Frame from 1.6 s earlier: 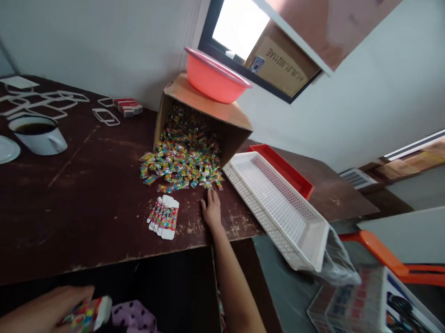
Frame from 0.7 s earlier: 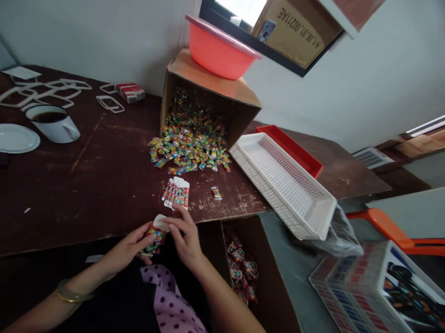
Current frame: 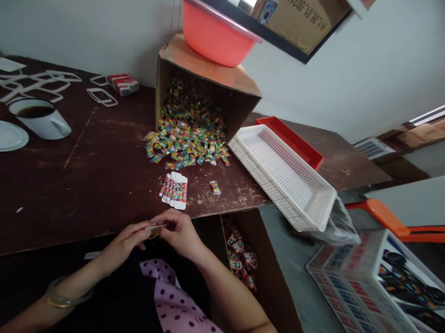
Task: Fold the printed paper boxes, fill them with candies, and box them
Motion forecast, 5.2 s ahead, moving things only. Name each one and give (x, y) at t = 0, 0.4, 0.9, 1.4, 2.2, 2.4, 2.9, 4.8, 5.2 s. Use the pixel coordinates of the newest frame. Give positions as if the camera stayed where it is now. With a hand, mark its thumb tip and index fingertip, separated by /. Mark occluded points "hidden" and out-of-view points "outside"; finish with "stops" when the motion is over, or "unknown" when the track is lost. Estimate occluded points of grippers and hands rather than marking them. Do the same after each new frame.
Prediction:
colorful printed paper box: (154, 232) (148, 235) (194, 230) hidden hidden hidden hidden hidden hidden
colorful printed paper box: (179, 191) (179, 191) (179, 191) (179, 189) (157, 238) (158, 241) (161, 250) (122, 269) (154, 236)
wrapped candy: (215, 187) (215, 187) (215, 187) (215, 187) (215, 187) (215, 187) (215, 187) (200, 200) (172, 216)
left hand: (152, 230)/(158, 228) (150, 230)/(160, 226) (164, 241)/(172, 225) (156, 232)/(163, 227) unknown
right hand: (155, 229)/(150, 223) (153, 223)/(147, 221) (210, 226)/(202, 218) (181, 206)/(176, 201) (155, 231)/(156, 220) unknown

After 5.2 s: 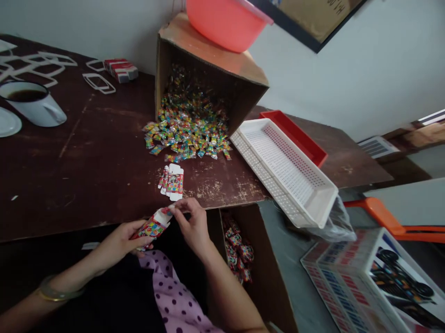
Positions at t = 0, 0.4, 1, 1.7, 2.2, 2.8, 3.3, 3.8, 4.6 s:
colorful printed paper box: (152, 228) (149, 232) (154, 229) (181, 234) hidden hidden hidden hidden hidden
colorful printed paper box: (175, 182) (175, 182) (175, 182) (175, 182) (175, 178) (145, 235) (151, 234) (146, 237) (141, 260)
left hand: (156, 235)/(160, 224) (155, 239)/(158, 228) (152, 227)/(160, 226) (158, 237)/(167, 220) (151, 226)/(159, 224) (157, 235)/(154, 237) (161, 236)/(154, 236) (152, 224)/(147, 220) (147, 243)/(153, 229)
right hand: (169, 213)/(169, 212) (156, 228)/(156, 228) (154, 229)/(148, 225) (196, 226)/(188, 221) (175, 194)/(172, 188) (145, 232)/(151, 220) (160, 234)/(163, 219) (151, 234)/(153, 228) (146, 249)/(144, 241)

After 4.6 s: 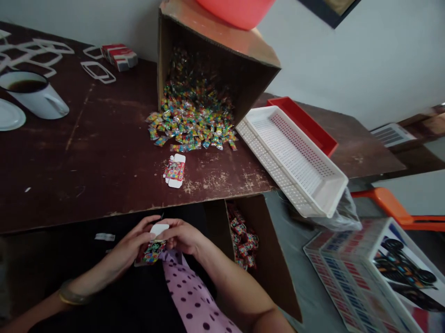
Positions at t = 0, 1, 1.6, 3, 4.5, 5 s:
colorful printed paper box: (152, 248) (152, 245) (122, 203) (157, 220) hidden hidden
colorful printed paper box: (177, 171) (177, 171) (177, 171) (177, 171) (173, 169) (155, 228)
left hand: (157, 232)/(162, 219) (155, 238)/(162, 221) (127, 212)/(122, 196) (162, 216)/(168, 214) (153, 207)/(163, 209) unknown
right hand: (157, 238)/(154, 231) (159, 242)/(151, 236) (193, 194)/(203, 174) (161, 220)/(156, 213) (172, 181)/(167, 181) (151, 228)/(158, 218)

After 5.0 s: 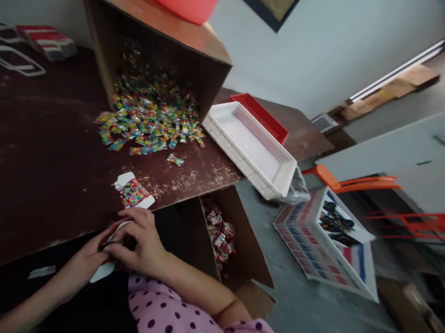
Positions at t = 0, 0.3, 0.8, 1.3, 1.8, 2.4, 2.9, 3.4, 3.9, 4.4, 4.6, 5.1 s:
colorful printed paper box: (111, 246) (118, 257) (120, 259) (122, 256) (111, 278) (108, 278) (75, 257) (110, 244) (101, 247) (102, 248) (102, 255) (120, 253)
wrapped candy: (175, 160) (175, 160) (175, 160) (175, 160) (175, 160) (175, 160) (169, 193) (119, 227) hidden hidden hidden hidden
right hand: (106, 248)/(116, 233) (117, 252)/(120, 248) (122, 260)/(127, 249) (141, 232)/(142, 231) (116, 256)/(111, 256) (122, 256)/(115, 246) (169, 208)/(168, 196) (117, 225)/(113, 223) (125, 222)/(125, 216) (110, 232)/(105, 229) (112, 242)/(104, 235) (146, 234)/(135, 229)

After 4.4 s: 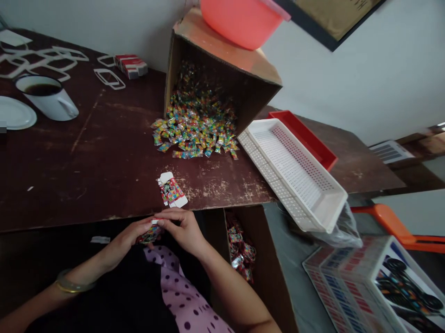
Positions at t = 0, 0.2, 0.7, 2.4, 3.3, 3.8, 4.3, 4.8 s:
colorful printed paper box: (149, 233) (148, 240) (163, 243) hidden hidden hidden hidden hidden
colorful printed paper box: (172, 191) (172, 191) (172, 191) (148, 241) (155, 242) (156, 254) (151, 258) (145, 257)
left hand: (152, 223)/(162, 220) (156, 234)/(163, 229) (165, 237)/(175, 232) (164, 245)/(163, 231) (171, 248)/(163, 245) (158, 249)/(162, 245) (153, 246)/(165, 233) (158, 246)/(163, 239)
right hand: (157, 221)/(153, 218) (157, 231)/(151, 223) (184, 232)/(176, 225) (153, 241)/(156, 229) (162, 242)/(163, 238) (169, 242)/(170, 239) (156, 242)/(150, 239) (192, 185)/(189, 177)

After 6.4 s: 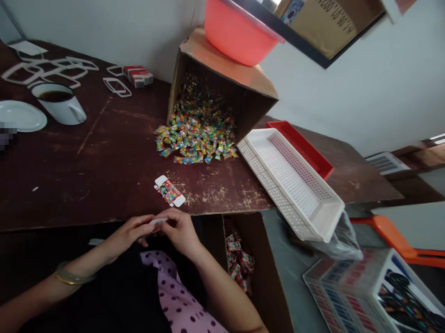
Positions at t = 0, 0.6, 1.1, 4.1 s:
colorful printed paper box: (156, 228) (153, 239) hidden hidden
colorful printed paper box: (170, 191) (170, 191) (167, 190) (110, 237)
left hand: (156, 223)/(163, 223) (160, 230)/(169, 224) (154, 224)/(161, 222) (116, 235)/(114, 234)
right hand: (155, 225)/(152, 218) (168, 229)/(162, 220) (171, 224)/(172, 195) (189, 183)/(195, 172)

